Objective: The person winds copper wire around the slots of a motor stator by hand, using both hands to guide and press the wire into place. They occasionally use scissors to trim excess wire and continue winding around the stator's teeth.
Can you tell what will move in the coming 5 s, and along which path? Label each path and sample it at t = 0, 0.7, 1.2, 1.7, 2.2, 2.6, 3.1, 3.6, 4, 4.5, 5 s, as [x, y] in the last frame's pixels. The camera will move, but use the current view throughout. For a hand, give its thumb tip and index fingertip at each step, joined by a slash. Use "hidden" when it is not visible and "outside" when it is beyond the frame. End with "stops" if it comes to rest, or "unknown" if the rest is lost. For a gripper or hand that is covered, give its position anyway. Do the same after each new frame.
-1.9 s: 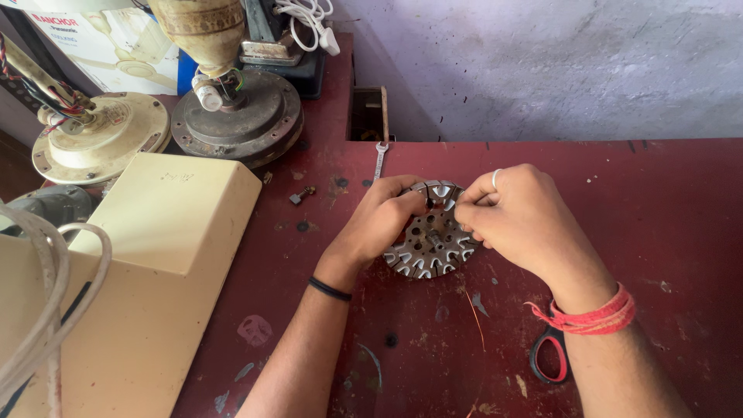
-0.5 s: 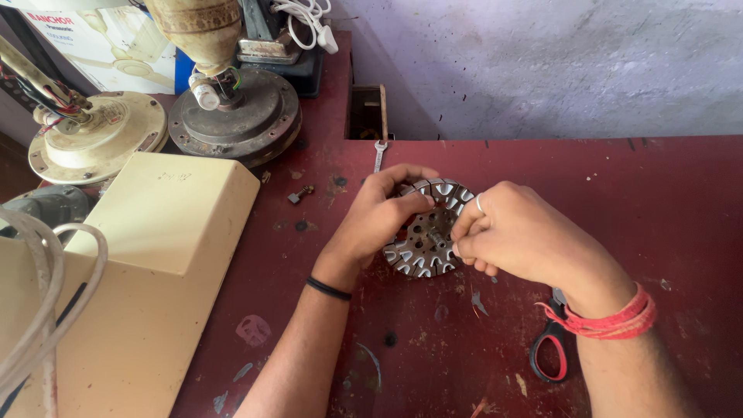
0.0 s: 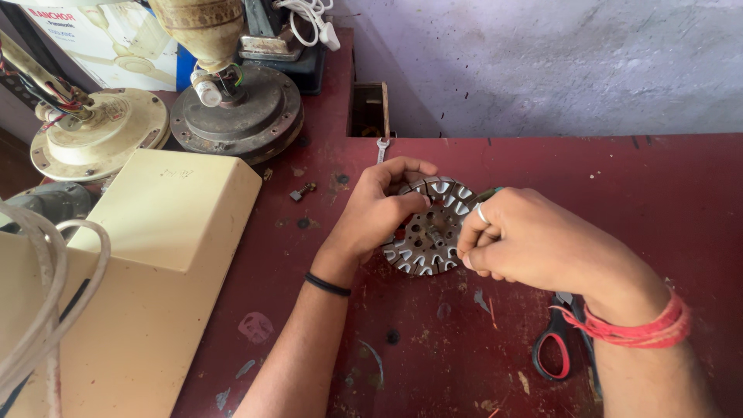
thin copper wire: [491, 308] [471, 294] [464, 220] [463, 301] [457, 229] [482, 319] [477, 324] [474, 332] [458, 333] [448, 330] [489, 320]
left hand: [427, 201]/[437, 170] [420, 206]/[435, 174] [421, 209]/[435, 184] [421, 207]/[434, 173] [436, 208]/[432, 183] [442, 204]/[439, 174] [440, 216]/[447, 189] [442, 214]/[456, 183] [445, 209]/[454, 183] [448, 211]/[455, 175] [442, 209]/[446, 179]
right hand: [474, 258]/[467, 261] [457, 223]/[460, 232] [465, 201]/[471, 199] [457, 206]/[454, 196] [462, 218]/[464, 214] [452, 223]/[461, 221] [448, 238]/[449, 230] [453, 246]/[464, 245] [445, 236]/[453, 251] [436, 256]/[463, 257] [455, 243]/[462, 249]

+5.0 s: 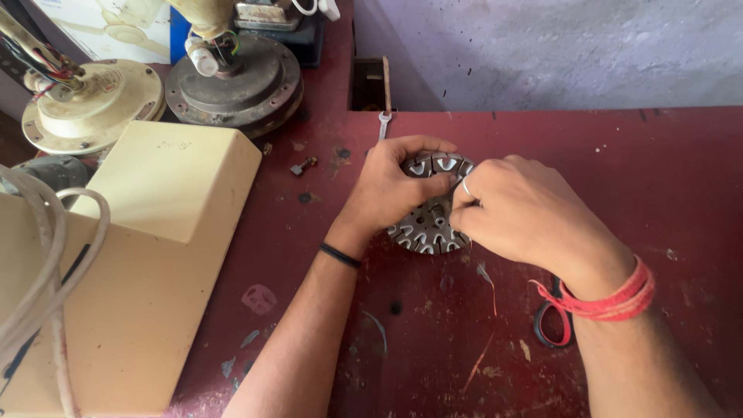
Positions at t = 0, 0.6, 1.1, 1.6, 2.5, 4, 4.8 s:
thin copper wire: [492, 294] [482, 291] [477, 159] [505, 278] [477, 326] [489, 316] [477, 307]
left hand: [446, 184]/[450, 154] [457, 183]/[454, 148] [444, 182]/[456, 151] [456, 197]/[458, 153] [452, 176]/[461, 121] [436, 170]/[450, 168] [447, 187]/[454, 182]
right hand: [460, 217]/[466, 224] [459, 227]/[469, 238] [478, 145]/[470, 152] [485, 234]/[486, 238] [458, 145]/[468, 141] [482, 182]/[483, 181] [472, 185]/[475, 185]

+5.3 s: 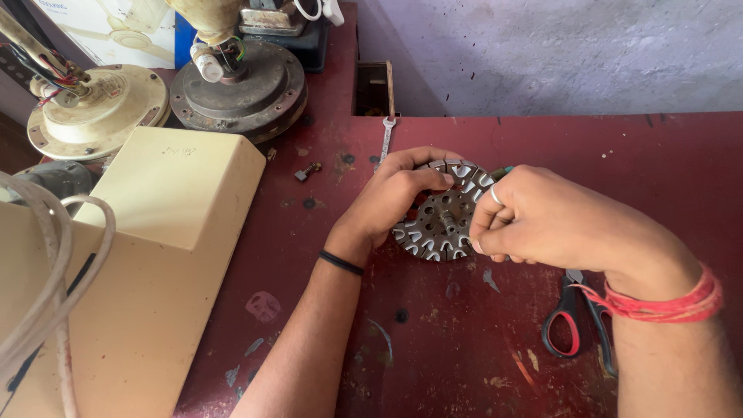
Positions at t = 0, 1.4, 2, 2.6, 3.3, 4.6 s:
round slotted metal motor stator: [446, 214] [448, 213] [449, 214] [450, 214] [450, 210] [448, 232]
thin copper wire: [518, 362] [461, 278] [464, 305] [466, 295] [477, 261] [503, 238]
left hand: [445, 180]/[463, 165] [444, 186]/[462, 158] [439, 186]/[459, 150] [442, 190]/[452, 144] [448, 192]/[452, 151] [453, 206]/[454, 183]
right hand: [475, 244]/[481, 251] [472, 187]/[466, 161] [460, 192]/[458, 165] [460, 192]/[459, 167] [470, 188]/[467, 163] [504, 229]/[509, 206]

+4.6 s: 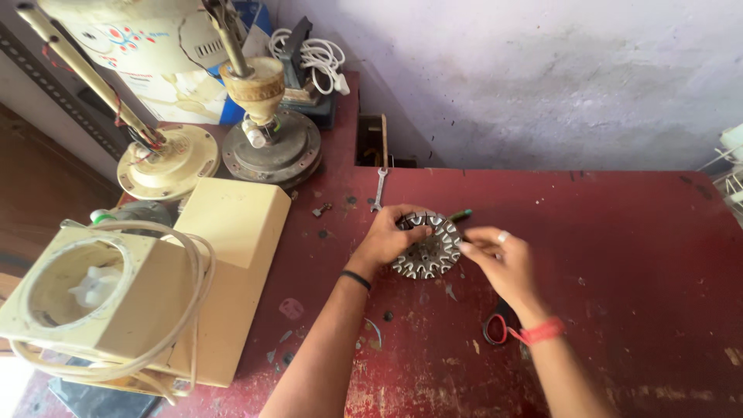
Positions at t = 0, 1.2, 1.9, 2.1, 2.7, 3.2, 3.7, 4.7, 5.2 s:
thin copper wire: [455, 250] [434, 288] [434, 288] hidden hidden hidden hidden [431, 293] [465, 315]
scissors with red and black handles: [499, 325] [532, 289] [474, 202] [472, 187] [456, 181] [448, 194] [513, 198] [506, 262] [506, 262]
left hand: [429, 231]/[431, 216] [417, 226]/[417, 213] stops
right hand: [462, 245]/[466, 231] [527, 266]/[519, 247] [452, 207]/[447, 215] [449, 191]/[444, 206] [430, 190]/[447, 206] [426, 201]/[438, 204] [489, 191]/[478, 203] [430, 276]/[437, 302] [456, 259]/[436, 269]

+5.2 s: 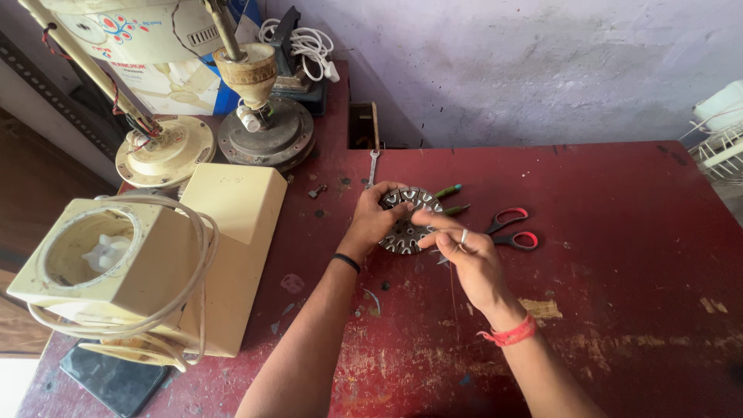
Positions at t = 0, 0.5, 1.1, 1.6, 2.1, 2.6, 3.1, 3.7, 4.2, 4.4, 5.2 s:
thin copper wire: [452, 290] [413, 290] [421, 306] [429, 319] stops
scissors with red and black handles: [497, 236] [497, 236] [497, 236] [485, 239] [491, 239] [496, 241] [506, 247] [452, 256] [425, 248] [424, 243] [441, 240]
right hand: [441, 236]/[422, 247] [414, 282]/[414, 305] [393, 314]/[413, 333] [460, 251]/[471, 232] [457, 244]/[467, 245] [488, 262]/[505, 257] [464, 224]/[468, 224] [431, 220]/[433, 211] [414, 226]/[416, 215] [411, 224]/[414, 214] [423, 223]/[426, 213]

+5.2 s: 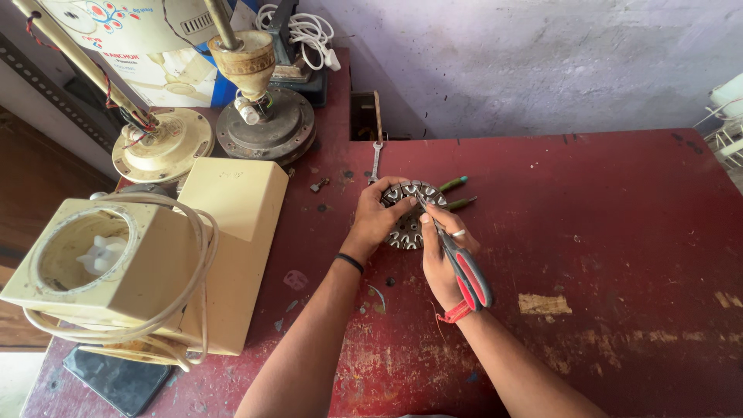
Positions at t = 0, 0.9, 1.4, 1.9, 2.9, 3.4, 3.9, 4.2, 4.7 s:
thin copper wire: [437, 323] [437, 323] [437, 323] [425, 309] [403, 285] [463, 298] [457, 305] [454, 310] [453, 326]
scissors with red and black handles: [448, 244] [527, 234] [505, 221] [518, 203] [490, 212] stops
left hand: [413, 201]/[411, 188] [414, 202]/[409, 189] [412, 202]/[408, 190] [417, 200]/[413, 188] [386, 251]/[418, 216] [409, 233]/[409, 205] [386, 236]/[406, 183] [387, 226]/[412, 183] [389, 203]/[407, 179]
right hand: [427, 221]/[430, 210] [510, 216]/[499, 226] [479, 213]/[479, 219] [482, 209]/[479, 220] [405, 280]/[404, 281] [438, 190]/[433, 196] [430, 176]/[435, 190] [429, 178]/[432, 193] [422, 215]/[421, 206]

